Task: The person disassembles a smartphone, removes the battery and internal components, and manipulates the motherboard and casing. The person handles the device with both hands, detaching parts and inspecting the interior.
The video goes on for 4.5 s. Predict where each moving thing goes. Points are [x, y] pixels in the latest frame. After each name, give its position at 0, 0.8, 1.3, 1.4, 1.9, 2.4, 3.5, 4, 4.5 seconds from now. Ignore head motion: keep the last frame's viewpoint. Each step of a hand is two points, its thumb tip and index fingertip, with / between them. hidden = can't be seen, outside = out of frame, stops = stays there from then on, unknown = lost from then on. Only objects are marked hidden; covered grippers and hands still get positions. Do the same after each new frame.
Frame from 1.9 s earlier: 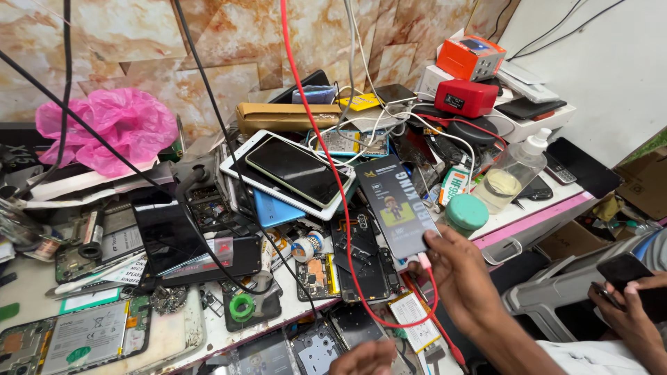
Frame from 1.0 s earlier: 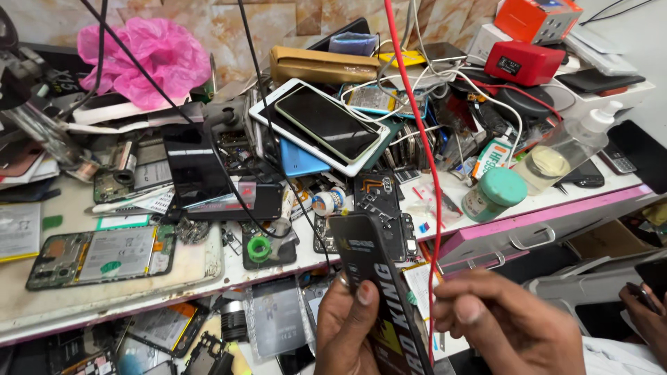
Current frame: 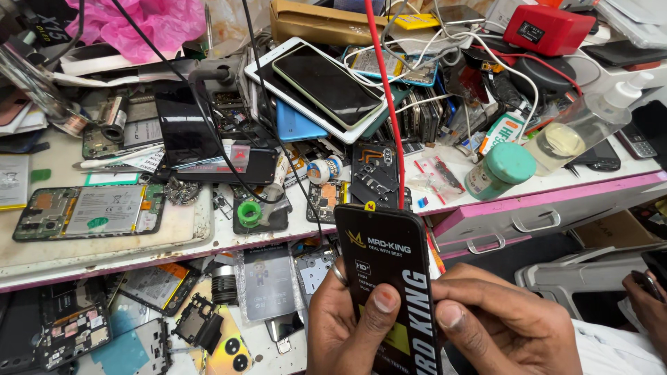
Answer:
smartphone with printed screen film and exposed back: [388, 294] [388, 295] [385, 296] [383, 296] [379, 278] [380, 278] [404, 295] [386, 278] [372, 273]
red charging cable: [394, 120] [368, 112] [362, 119] [374, 118] [348, 100] [333, 97] [342, 133] [346, 114] [347, 116]
left hand: [392, 286]/[391, 255] [400, 284]/[389, 246] [396, 285]/[386, 250] [394, 286]/[384, 253] [340, 268]/[370, 239] [330, 264]/[359, 244] [346, 289]/[365, 271] [313, 285]/[365, 254] [299, 280]/[355, 258]
right hand: [446, 312]/[432, 294] [445, 302]/[434, 287] [441, 302]/[432, 287] [441, 303]/[430, 287] [444, 278]/[423, 257] [427, 299]/[417, 260] [451, 291]/[465, 251] [410, 334]/[439, 206] [383, 337]/[418, 228]

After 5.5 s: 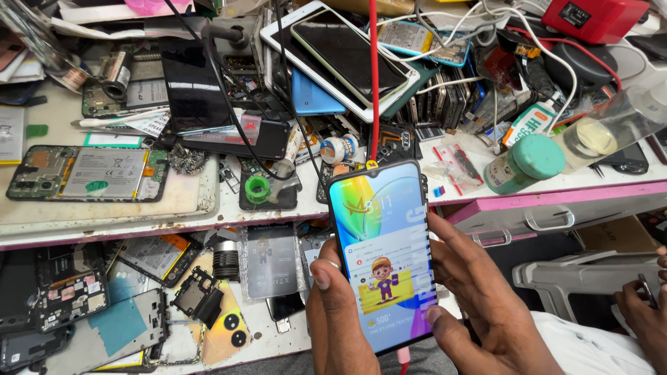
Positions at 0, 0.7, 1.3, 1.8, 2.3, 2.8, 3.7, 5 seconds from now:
smartphone with printed screen film and exposed back: [384, 258] [404, 276] [406, 279] [377, 259] [374, 255] [377, 257] [393, 280] [393, 282]
red charging cable: [375, 89] [364, 110] [373, 107] [367, 85] [369, 86] [370, 85] [445, 109] [395, 113]
left hand: [307, 263]/[366, 232] [329, 273]/[375, 242] [325, 270]/[379, 237] [305, 261]/[365, 232] [301, 257]/[363, 233] [302, 256]/[367, 238] [418, 280]/[405, 240] [427, 291]/[402, 237]
right hand: [429, 319]/[434, 219] [442, 311]/[454, 238] [471, 306]/[486, 236] [413, 348]/[414, 246] [399, 336]/[413, 239] [402, 321]/[405, 248] [448, 286]/[435, 272] [448, 295]/[437, 284]

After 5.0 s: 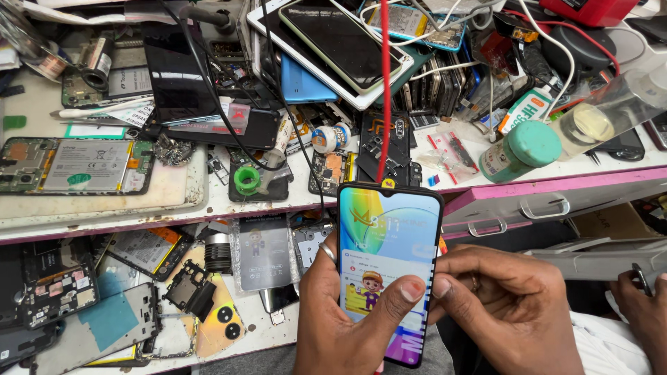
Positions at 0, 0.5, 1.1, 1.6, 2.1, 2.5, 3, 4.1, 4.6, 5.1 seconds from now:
smartphone with printed screen film and exposed back: [386, 273] [384, 277] [385, 276] [378, 272] [337, 277] [341, 277] [370, 286] [398, 291] [375, 306] [359, 310]
red charging cable: [387, 99] [421, 102] [407, 99] [405, 99] [503, 176] [523, 152] [578, 185] [599, 191] [582, 196] [551, 198]
left hand: [419, 282]/[395, 227] [409, 281]/[396, 236] [415, 282]/[394, 234] [389, 250]/[381, 231] [283, 246]/[377, 217] [277, 245]/[354, 215] [301, 255]/[395, 222] [342, 278]/[408, 234] [338, 207]/[425, 288] [328, 208]/[408, 295]
right hand: [442, 285]/[430, 274] [440, 289]/[426, 277] [439, 284]/[432, 274] [431, 288]/[421, 265] [341, 365]/[353, 318] [429, 296]/[431, 265] [432, 252]/[428, 235] [436, 250]/[432, 231] [438, 298]/[417, 279] [417, 299]/[404, 280]

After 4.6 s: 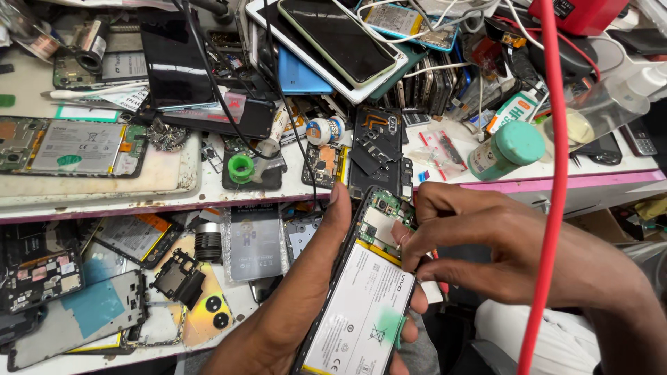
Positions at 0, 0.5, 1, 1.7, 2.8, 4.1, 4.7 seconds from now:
smartphone with printed screen film and exposed back: [365, 292] [349, 295] [331, 297] [333, 298] [338, 296] [335, 297] [334, 302]
red charging cable: [560, 187] [532, 189] [538, 180] [553, 172] [557, 180] [546, 199] [549, 208]
left hand: [332, 195]/[413, 275] [323, 196]/[397, 281] [302, 196]/[384, 270] [301, 199]/[382, 270] [305, 202]/[387, 266] [305, 202]/[386, 267] [304, 209]/[384, 266]
right hand: [426, 284]/[406, 267] [405, 285]/[393, 268] [394, 290]/[383, 272] [391, 286]/[389, 274] [395, 286]/[383, 269] [396, 282]/[381, 266] [395, 288]/[391, 271]

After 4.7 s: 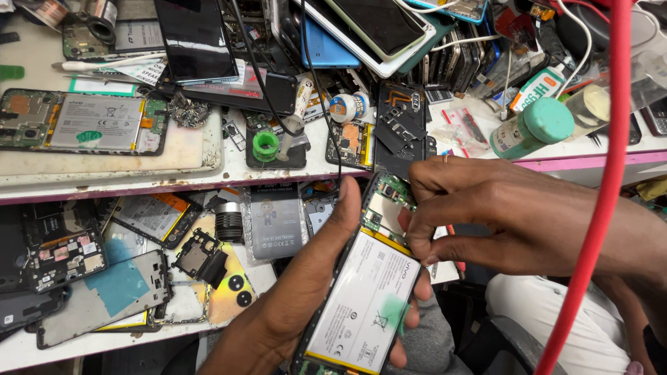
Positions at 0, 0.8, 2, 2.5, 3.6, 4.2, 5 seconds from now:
smartphone with printed screen film and exposed back: [365, 281] [383, 257] [425, 243] [430, 247] [431, 252] [436, 257] [439, 258]
red charging cable: [611, 187] [590, 166] [632, 176] [639, 177] [649, 185] [642, 206] [625, 206]
left hand: [334, 185]/[417, 245] [425, 246]/[420, 207] [453, 246]/[450, 200] [446, 254]/[451, 202] [452, 257]/[454, 208] [426, 267]/[449, 206] [461, 267]/[466, 222]
right hand: [428, 267]/[423, 251] outside/[550, 240] outside/[524, 279] [644, 265]/[526, 280] [636, 253]/[539, 289] [606, 269]/[533, 301] [635, 247]/[548, 279]

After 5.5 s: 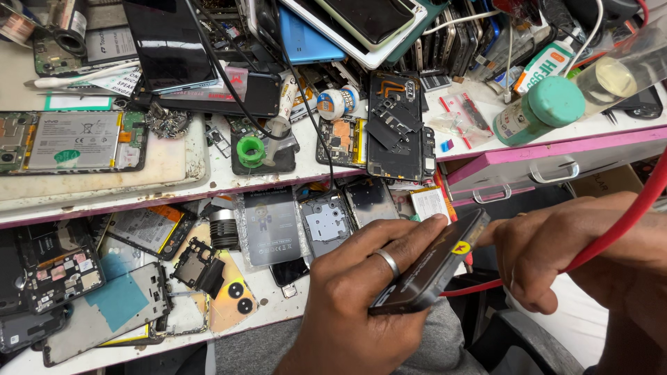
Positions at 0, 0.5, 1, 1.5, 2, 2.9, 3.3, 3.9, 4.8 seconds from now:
smartphone with printed screen film and exposed back: [430, 266] [436, 275] [329, 234] [319, 252] [343, 257] [396, 276] [396, 272] [395, 276] [410, 265]
red charging cable: [636, 208] [622, 203] [530, 196] [529, 202] [576, 196] [661, 181] [649, 186] [624, 191] [566, 193]
small flat metal pry tool: hidden hidden [468, 244] [439, 249] [439, 246] [438, 238] [437, 240] [436, 248] [456, 260]
left hand: [418, 283]/[441, 211] [421, 294]/[444, 224] [352, 209]/[349, 190] [330, 216]/[330, 204] [357, 229]/[344, 206] [432, 261]/[421, 241] [433, 258]/[429, 240] [435, 262]/[434, 243] [446, 273]/[441, 251]
right hand: [616, 251]/[544, 294] [634, 259]/[534, 285] [564, 140]/[504, 162] [446, 255]/[449, 238] [470, 239]/[476, 244] [459, 248]/[459, 224] [457, 245]/[463, 227] [462, 247]/[463, 231] [471, 255]/[472, 240]

